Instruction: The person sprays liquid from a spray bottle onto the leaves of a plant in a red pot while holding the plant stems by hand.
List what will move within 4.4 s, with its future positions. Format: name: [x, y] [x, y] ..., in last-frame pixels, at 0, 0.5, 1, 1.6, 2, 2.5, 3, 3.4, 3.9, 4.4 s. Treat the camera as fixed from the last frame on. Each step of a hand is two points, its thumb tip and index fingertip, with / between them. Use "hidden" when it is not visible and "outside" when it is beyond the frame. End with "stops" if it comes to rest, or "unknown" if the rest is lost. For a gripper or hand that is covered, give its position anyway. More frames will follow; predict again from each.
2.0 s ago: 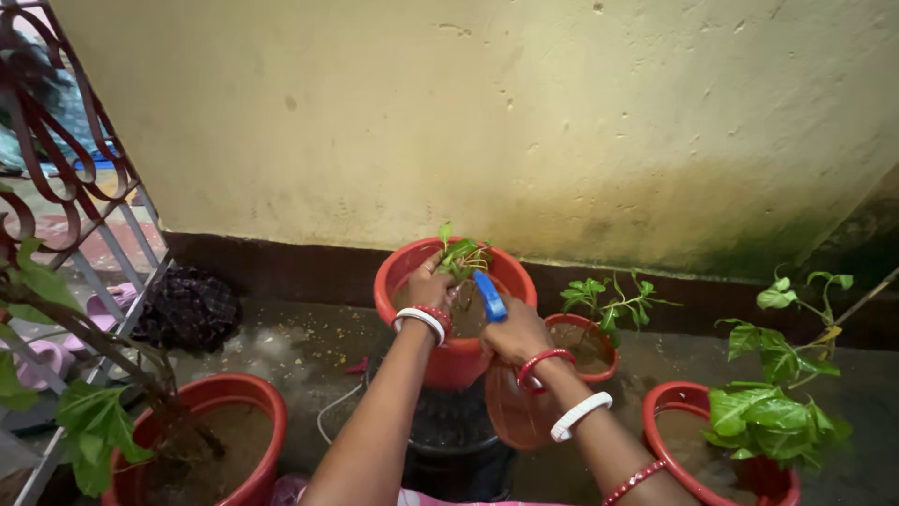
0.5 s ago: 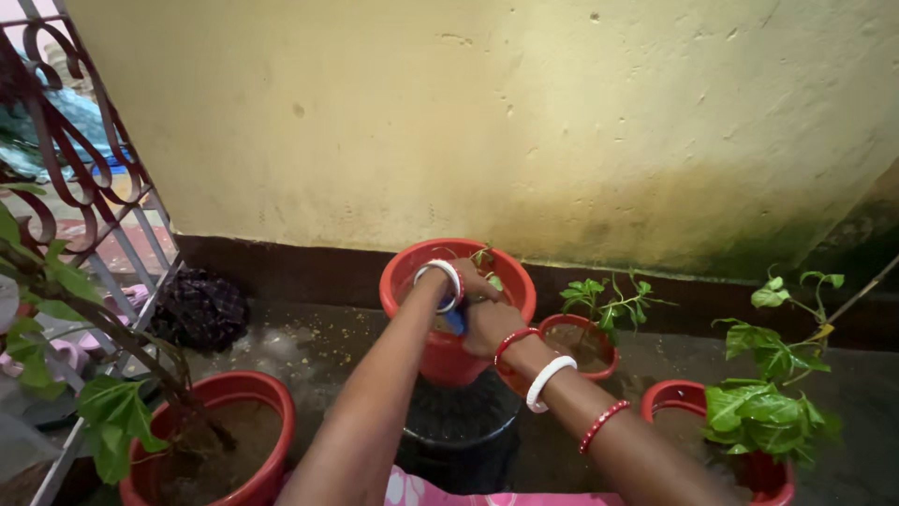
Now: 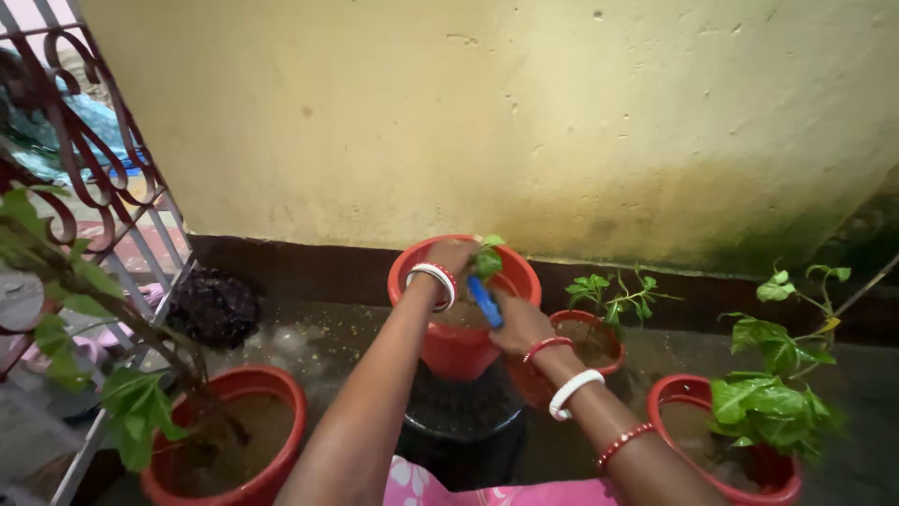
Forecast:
small leafy green plant: [485, 260] [486, 260] [484, 248] [481, 249] [480, 246] [478, 250] [470, 248] [467, 247] [476, 251] [477, 251]
left hand: [483, 248]/[481, 259] [472, 241]/[474, 251] [467, 234]/[477, 237] [466, 248]/[473, 242] [469, 252]/[474, 240] [455, 240]/[466, 241] [447, 241]/[457, 239] [450, 239]/[460, 232] [465, 253]/[470, 242] [462, 245]/[465, 240]
right hand: [495, 331]/[491, 294] [515, 326]/[515, 311] [507, 322]/[512, 299] [502, 324]/[508, 301] [507, 325]/[509, 300] [499, 321]/[501, 295] [496, 321]/[498, 292] [495, 323]/[500, 299] [496, 324]/[497, 302] [504, 326]/[509, 304]

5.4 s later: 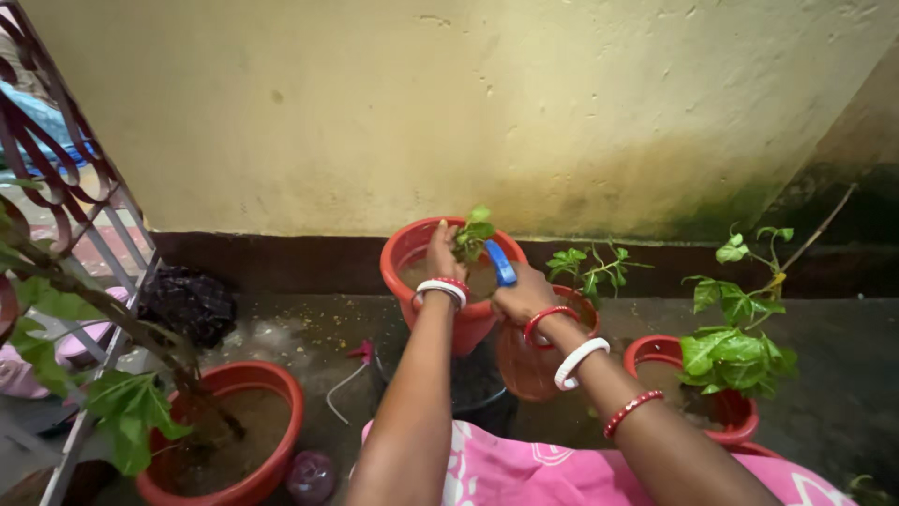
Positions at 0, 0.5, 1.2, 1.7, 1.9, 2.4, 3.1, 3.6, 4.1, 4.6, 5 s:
small leafy green plant: [472, 238] [466, 235] [469, 230] [466, 232] [469, 232] [462, 233] stops
left hand: [440, 224]/[457, 224] [421, 225]/[453, 227] [417, 227]/[456, 221] [415, 227]/[451, 226] [416, 224]/[456, 219] [411, 226]/[451, 222] [425, 226]/[446, 221] [426, 229]/[433, 228] [434, 228]/[443, 225] stops
right hand: [498, 304]/[502, 293] [484, 300]/[487, 281] [497, 298]/[500, 285] [491, 302]/[494, 290] [490, 308]/[489, 285] [489, 306]/[492, 284] [487, 303]/[490, 283] [487, 304]/[484, 269] [489, 302]/[495, 287] [497, 299]/[501, 284] [496, 296]/[502, 282]

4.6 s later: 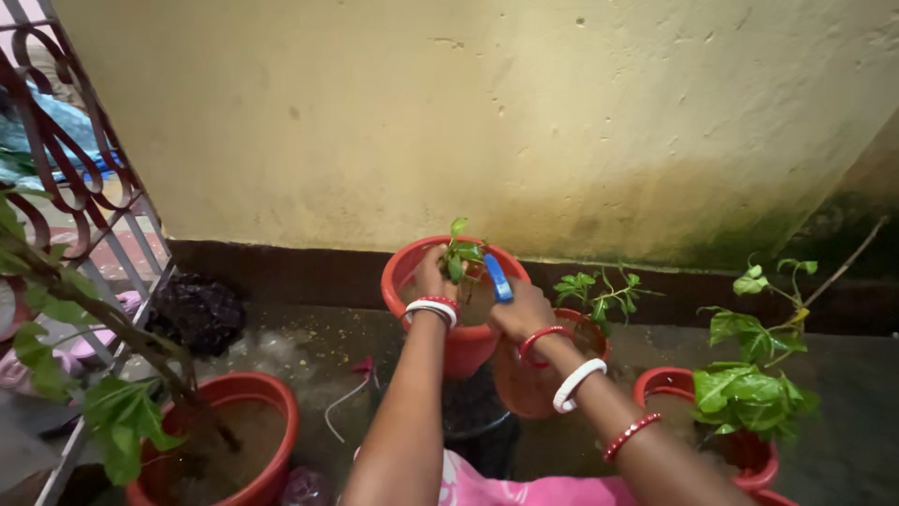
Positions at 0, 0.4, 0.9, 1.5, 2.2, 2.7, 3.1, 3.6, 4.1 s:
orange spray bottle with blue nozzle: [523, 346] [521, 344] [521, 350] [506, 340] [504, 343] stops
left hand: [441, 243]/[446, 246] [443, 244]/[449, 245] [425, 245]/[440, 238] [430, 238]/[451, 236] [417, 239]/[442, 238] [415, 240]/[439, 238] stops
right hand: [498, 322]/[503, 306] [497, 319]/[505, 305] [499, 322]/[502, 306] [485, 317]/[488, 300] [484, 323]/[480, 284] [482, 323]/[485, 303] stops

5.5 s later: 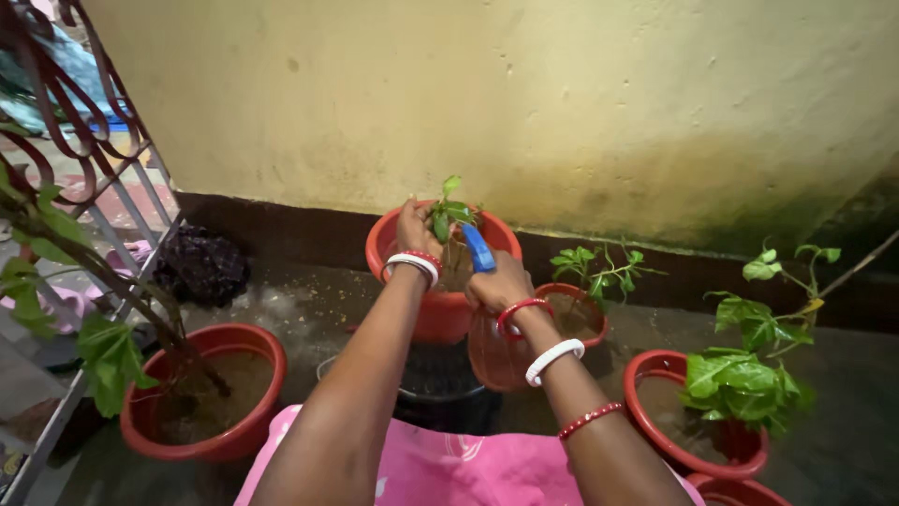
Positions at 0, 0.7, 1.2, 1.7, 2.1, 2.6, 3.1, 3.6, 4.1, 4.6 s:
small leafy green plant: [451, 214] [457, 216] [449, 218] [454, 222] [454, 218] [451, 220] [453, 221] [460, 221] [462, 223] [466, 228]
left hand: [412, 199]/[438, 202] [413, 199]/[442, 203] [408, 198]/[434, 203] [420, 201]/[440, 208] [420, 195]/[443, 202] [414, 201]/[435, 205] [423, 203]/[441, 208] [444, 202]/[455, 207] [449, 203]/[455, 217] [456, 216]/[459, 207]
right hand: [475, 297]/[479, 275] [477, 292]/[471, 255] [473, 297]/[471, 271] [476, 283]/[473, 268] [481, 267]/[483, 256] [488, 273]/[490, 262] [485, 282]/[488, 267] [485, 277]/[486, 268] [480, 288]/[483, 267] [484, 287]/[488, 274]

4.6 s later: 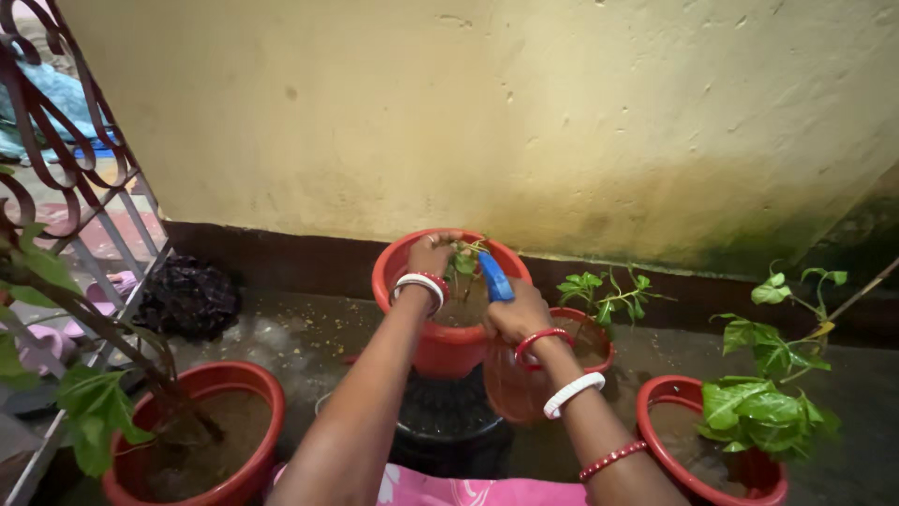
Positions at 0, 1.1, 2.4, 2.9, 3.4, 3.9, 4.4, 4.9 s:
left hand: [456, 245]/[459, 236] [431, 228]/[455, 240] [457, 254]/[457, 239] [463, 255]/[458, 222] [457, 246]/[434, 232] [452, 253]/[458, 239] [438, 229]/[453, 230] [427, 226]/[452, 229]

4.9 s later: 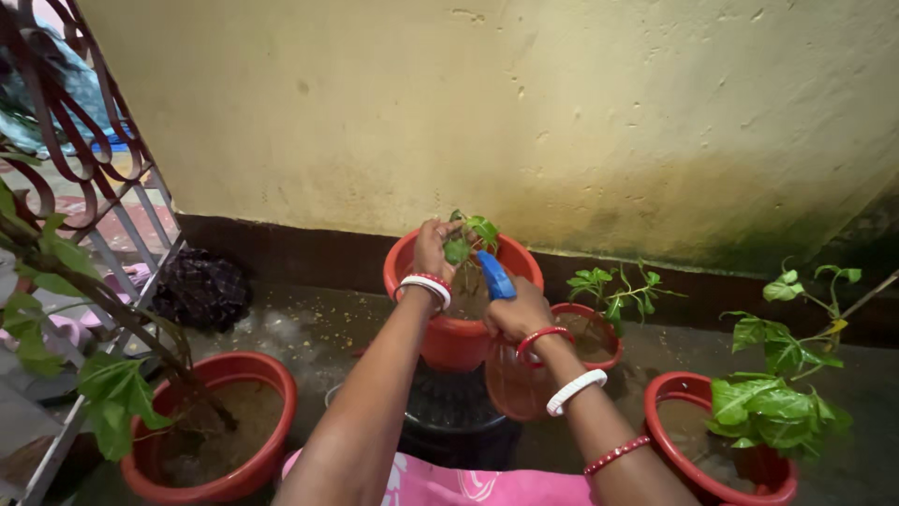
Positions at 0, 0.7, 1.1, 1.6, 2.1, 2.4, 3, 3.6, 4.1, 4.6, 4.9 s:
left hand: [434, 218]/[459, 222] [427, 217]/[455, 222] [437, 222]/[456, 224] [468, 230]/[455, 235] [464, 243]/[455, 234] [467, 242]/[469, 231] [442, 222]/[452, 225] [414, 211]/[464, 225] stops

